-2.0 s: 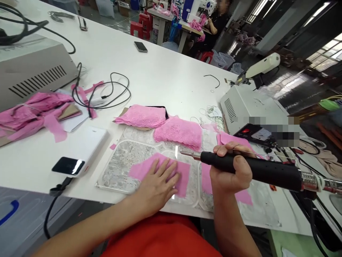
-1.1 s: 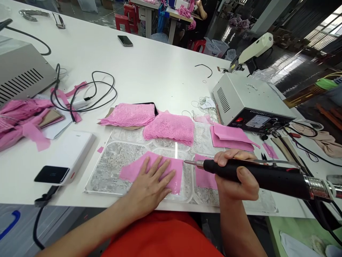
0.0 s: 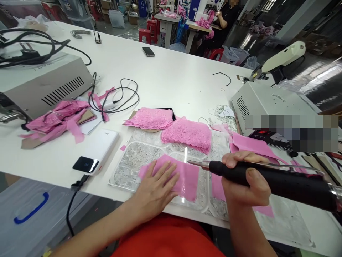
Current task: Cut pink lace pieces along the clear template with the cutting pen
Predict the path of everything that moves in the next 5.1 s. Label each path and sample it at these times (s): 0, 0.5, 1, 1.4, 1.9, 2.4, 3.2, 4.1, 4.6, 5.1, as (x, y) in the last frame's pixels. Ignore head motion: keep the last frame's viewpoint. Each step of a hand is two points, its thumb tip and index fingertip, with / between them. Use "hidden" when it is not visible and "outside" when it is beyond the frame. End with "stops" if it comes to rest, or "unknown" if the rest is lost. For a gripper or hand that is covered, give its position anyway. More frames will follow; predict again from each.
black cutting pen with metal tip: (270, 181) (219, 159) (214, 158) (208, 161) (178, 168) (176, 168) (197, 163) (211, 156) (208, 157) (216, 154)
left hand: (177, 191)/(179, 176) (160, 188)/(163, 176) (149, 189)/(154, 179) (146, 195)/(150, 184) (146, 198)/(149, 186) (146, 197)/(148, 185) (148, 193)/(152, 178) stops
right hand: (248, 171)/(247, 162) (198, 150)/(200, 146) (195, 150)/(197, 147) (192, 154)/(193, 149) (162, 164)/(163, 157) (159, 163)/(160, 160) (182, 157)/(182, 153) (195, 151)/(195, 148) (191, 152)/(192, 147) (200, 147)/(201, 144)

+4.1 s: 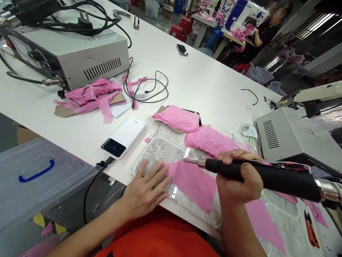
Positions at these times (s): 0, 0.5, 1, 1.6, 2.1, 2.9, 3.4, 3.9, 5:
black cutting pen with metal tip: (265, 176) (259, 176) (268, 175) (283, 186) (283, 185) (300, 199) (335, 223) outside outside
left hand: (168, 192)/(173, 177) (169, 192)/(172, 178) (167, 191)/(172, 177) (170, 193)/(176, 181) (169, 192)/(177, 180) (171, 193)/(178, 180) (176, 202)/(182, 193) (201, 229)/(209, 214) (201, 231)/(210, 214)
right hand: (242, 165)/(241, 162) (237, 164)/(237, 160) (246, 162)/(248, 160) (258, 171)/(258, 167) (259, 171)/(261, 167) (272, 183)/(274, 178) (301, 204)/(299, 198) (311, 221)/(309, 211) (322, 227)/(317, 217)

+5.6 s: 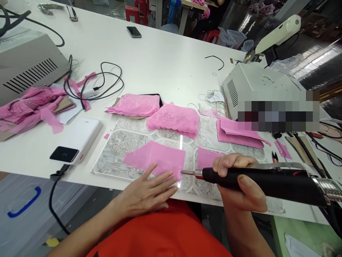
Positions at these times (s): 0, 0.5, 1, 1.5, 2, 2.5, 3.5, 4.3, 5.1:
black cutting pen with metal tip: (262, 181) (266, 184) (313, 181) (293, 161) (287, 158) (284, 156) (291, 158) (284, 154) outside
left hand: (169, 204)/(176, 190) (169, 204)/(177, 189) (181, 196)/(189, 188) (210, 194)/(212, 173) (209, 194)/(210, 169) (210, 193)/(211, 169) (208, 191)/(212, 169) (209, 192)/(211, 170) (230, 194)/(234, 177)
right hand: (241, 177)/(237, 168) (239, 177)/(237, 169) (283, 171)/(284, 162) (267, 151)/(268, 146) (262, 148)/(265, 143) (262, 147)/(263, 142) (268, 146)/(270, 144) (259, 143)/(263, 141) (323, 174)/(325, 168)

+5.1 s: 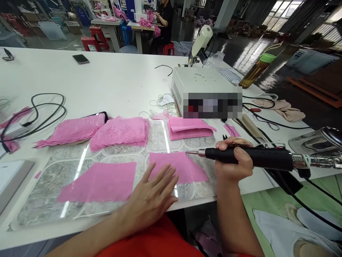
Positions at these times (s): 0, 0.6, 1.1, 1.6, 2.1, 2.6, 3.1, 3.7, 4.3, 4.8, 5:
black cutting pen with metal tip: (252, 157) (249, 159) (248, 158) (247, 157) (232, 158) (229, 157) (218, 155) (205, 152) (192, 153) (189, 155) (189, 155)
left hand: (177, 197)/(179, 178) (200, 199)/(198, 176) (201, 199)/(198, 176) (200, 201)/(198, 176) (165, 185)/(162, 167) (163, 185)/(159, 167) (159, 192)/(156, 174) (155, 197)/(155, 179) (157, 205)/(155, 187) (154, 205)/(153, 189) (154, 205)/(152, 189)
right hand: (235, 151)/(235, 145) (233, 153)/(234, 147) (231, 152)/(232, 145) (231, 152)/(232, 148) (213, 152)/(215, 146) (212, 151)/(214, 147) (201, 150)/(202, 145) (190, 147)/(191, 143) (177, 150)/(178, 145) (175, 151)/(176, 146) (175, 152)/(175, 146)

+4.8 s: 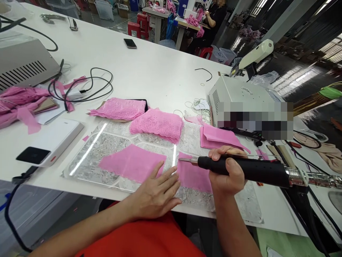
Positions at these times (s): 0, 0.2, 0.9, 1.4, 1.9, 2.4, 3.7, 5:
black cutting pen with metal tip: (246, 169) (246, 169) (249, 171) (249, 175) (286, 185) outside (340, 231) (315, 207)
left hand: (181, 200)/(181, 185) (181, 200)/(181, 185) (180, 200)/(182, 186) (180, 200)/(182, 186) (178, 193)/(186, 184) (199, 196)/(203, 183) (197, 204)/(205, 192) (194, 205)/(204, 193)
right hand: (227, 160)/(229, 155) (227, 161)/(229, 155) (230, 162)/(232, 157) (232, 170)/(231, 164) (266, 174)/(265, 167) (341, 230)/(336, 220) (320, 212)/(317, 205) (294, 190)/(297, 185)

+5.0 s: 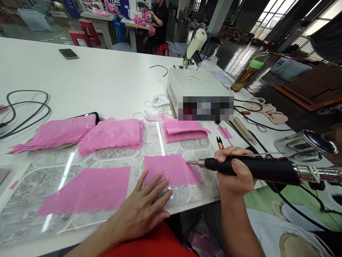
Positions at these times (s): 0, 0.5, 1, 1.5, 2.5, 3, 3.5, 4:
black cutting pen with metal tip: (254, 168) (266, 173) (253, 180) (225, 176) stops
pink lace piece: (90, 191) (90, 191) (90, 191) (90, 191) hidden hidden hidden (72, 196)
pink lace piece: (170, 170) (170, 170) (170, 170) (128, 180) (102, 195) (103, 194) (98, 195) (92, 185)
left hand: (167, 210)/(173, 193) (168, 211)/(175, 199) (198, 178)/(200, 178) (84, 173)/(87, 179) (40, 212)/(50, 213) (33, 217)/(43, 214) (28, 224)/(41, 207) (21, 205)/(33, 209)
right hand: (234, 162)/(235, 156) (248, 164)/(249, 158) (256, 175)/(255, 166) (180, 208)/(183, 198) (116, 220)/(106, 217) (121, 181)/(124, 179) (109, 204)/(108, 198) (101, 180)/(112, 184)

